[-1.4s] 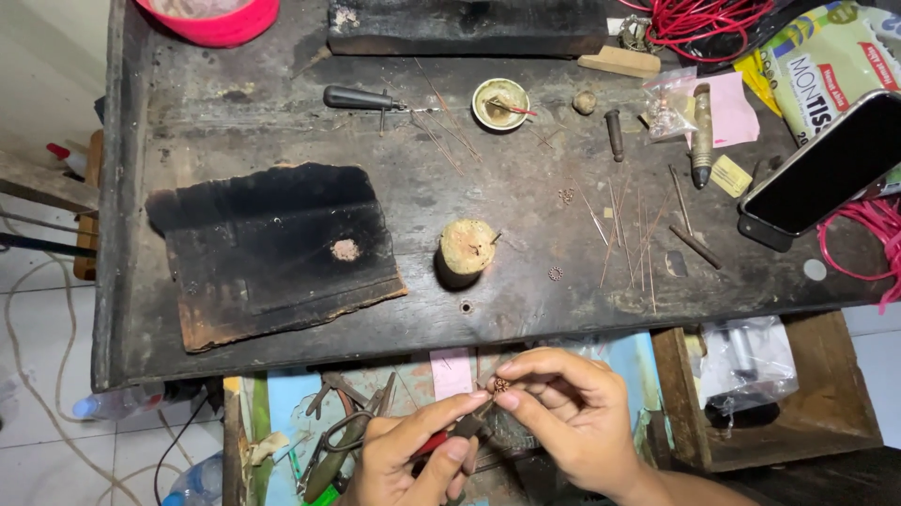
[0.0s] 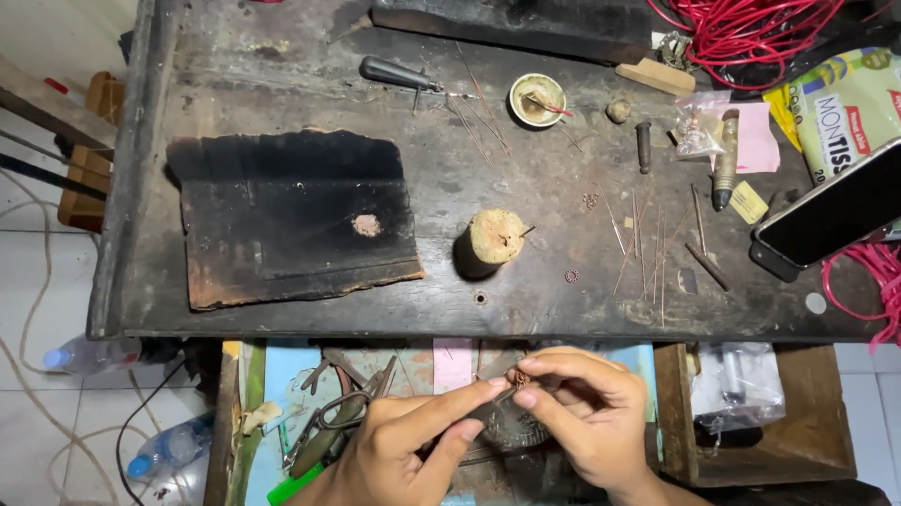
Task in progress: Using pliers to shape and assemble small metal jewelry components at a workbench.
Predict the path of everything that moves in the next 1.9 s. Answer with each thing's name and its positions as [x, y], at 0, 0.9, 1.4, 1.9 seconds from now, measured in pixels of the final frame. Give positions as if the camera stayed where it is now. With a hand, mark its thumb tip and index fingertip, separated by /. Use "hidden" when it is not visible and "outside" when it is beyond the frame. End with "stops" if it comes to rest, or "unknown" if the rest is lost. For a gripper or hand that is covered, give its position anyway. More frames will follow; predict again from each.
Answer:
right hand: [517, 396]/[524, 369] [514, 386]/[522, 361] [513, 386]/[521, 359] [514, 385]/[521, 351]

